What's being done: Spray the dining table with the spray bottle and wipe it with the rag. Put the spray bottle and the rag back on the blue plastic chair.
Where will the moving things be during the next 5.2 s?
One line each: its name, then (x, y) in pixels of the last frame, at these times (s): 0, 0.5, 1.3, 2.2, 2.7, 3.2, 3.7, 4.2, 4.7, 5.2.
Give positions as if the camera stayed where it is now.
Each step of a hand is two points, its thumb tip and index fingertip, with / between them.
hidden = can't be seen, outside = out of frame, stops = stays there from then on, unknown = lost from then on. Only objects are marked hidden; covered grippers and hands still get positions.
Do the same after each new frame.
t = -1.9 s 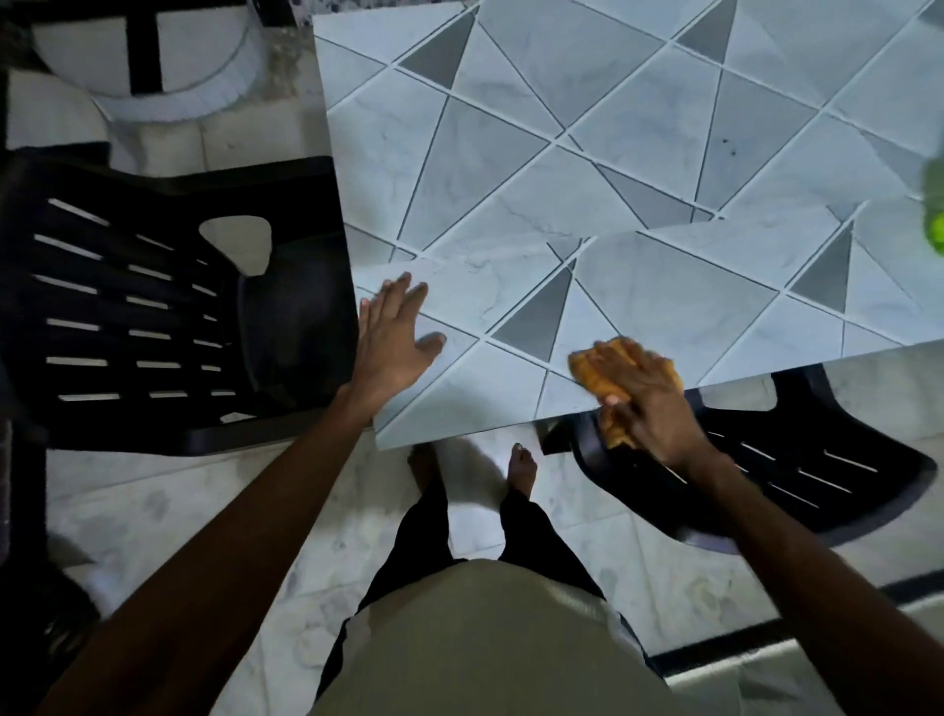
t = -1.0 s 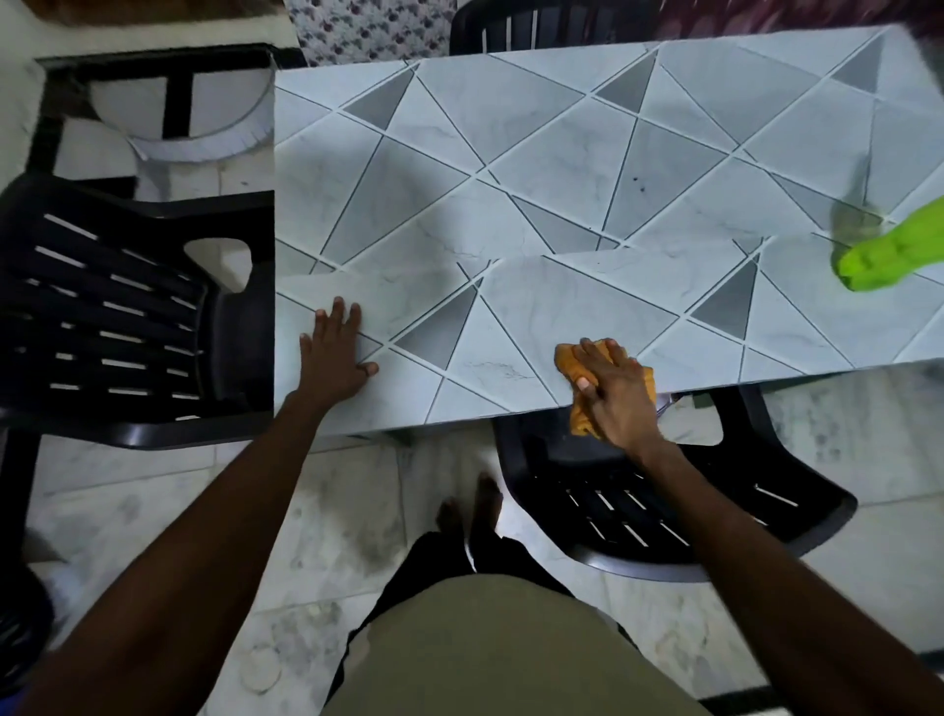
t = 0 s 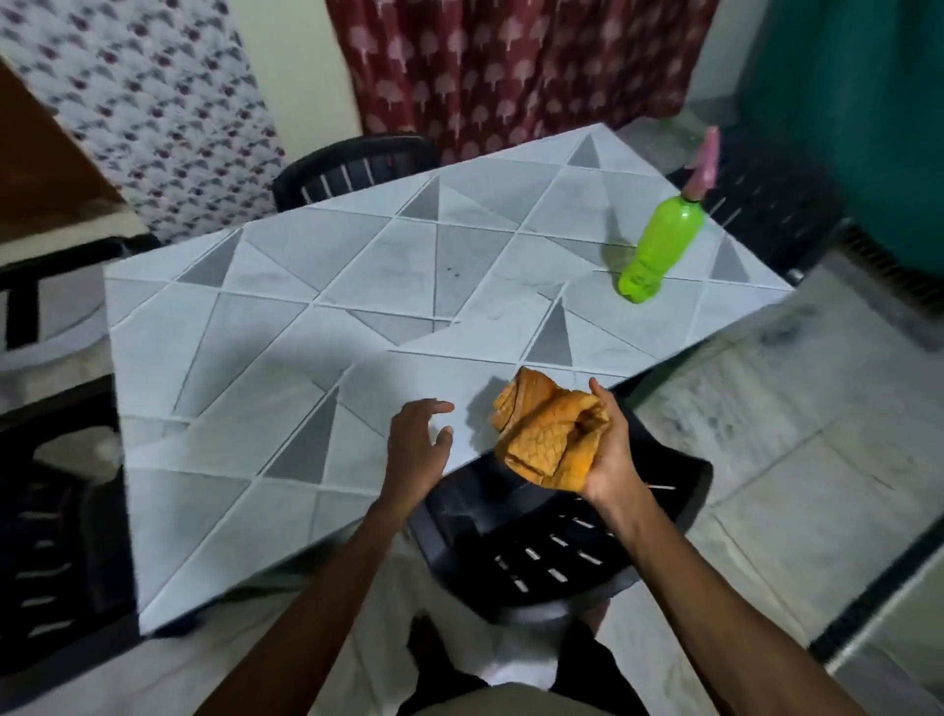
orange rag: (550, 430) (753, 344) (723, 320) outside outside outside outside outside outside outside
green spray bottle with pink nozzle: (668, 233) (668, 233) (614, 269) outside outside hidden hidden outside outside outside
left hand: (444, 430)/(450, 409) (674, 315)/(662, 295) (681, 259)/(653, 224) outside outside unknown
right hand: (582, 380)/(530, 386) (795, 329)/(750, 320) (766, 308)/(713, 303) outside outside outside outside outside outside outside

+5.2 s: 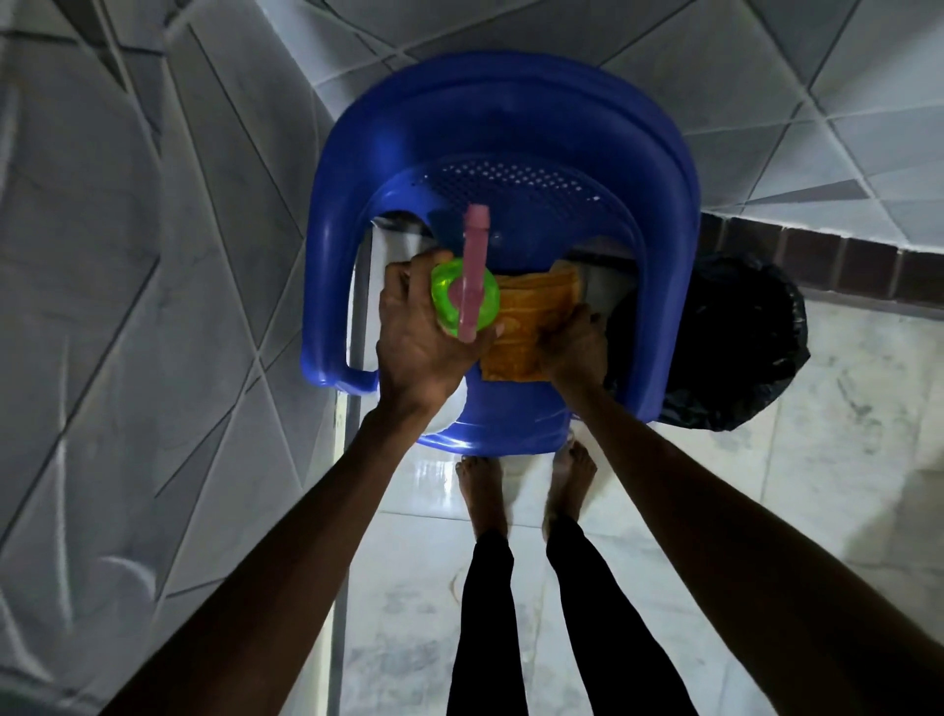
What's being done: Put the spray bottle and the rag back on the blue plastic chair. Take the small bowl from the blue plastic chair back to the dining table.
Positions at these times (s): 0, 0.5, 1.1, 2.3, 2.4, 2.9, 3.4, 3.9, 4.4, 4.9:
green spray bottle with pink nozzle: (466, 294) (472, 305) (467, 314) (467, 314) (467, 314) hidden hidden hidden hidden hidden
small white bowl: (444, 404) (444, 404) (424, 388) hidden hidden hidden hidden hidden outside outside
left hand: (507, 324)/(444, 255) (498, 363)/(436, 264) (404, 384)/(386, 354) unknown
right hand: (538, 323)/(576, 313) (536, 356)/(537, 359) (440, 397)/(457, 391) unknown

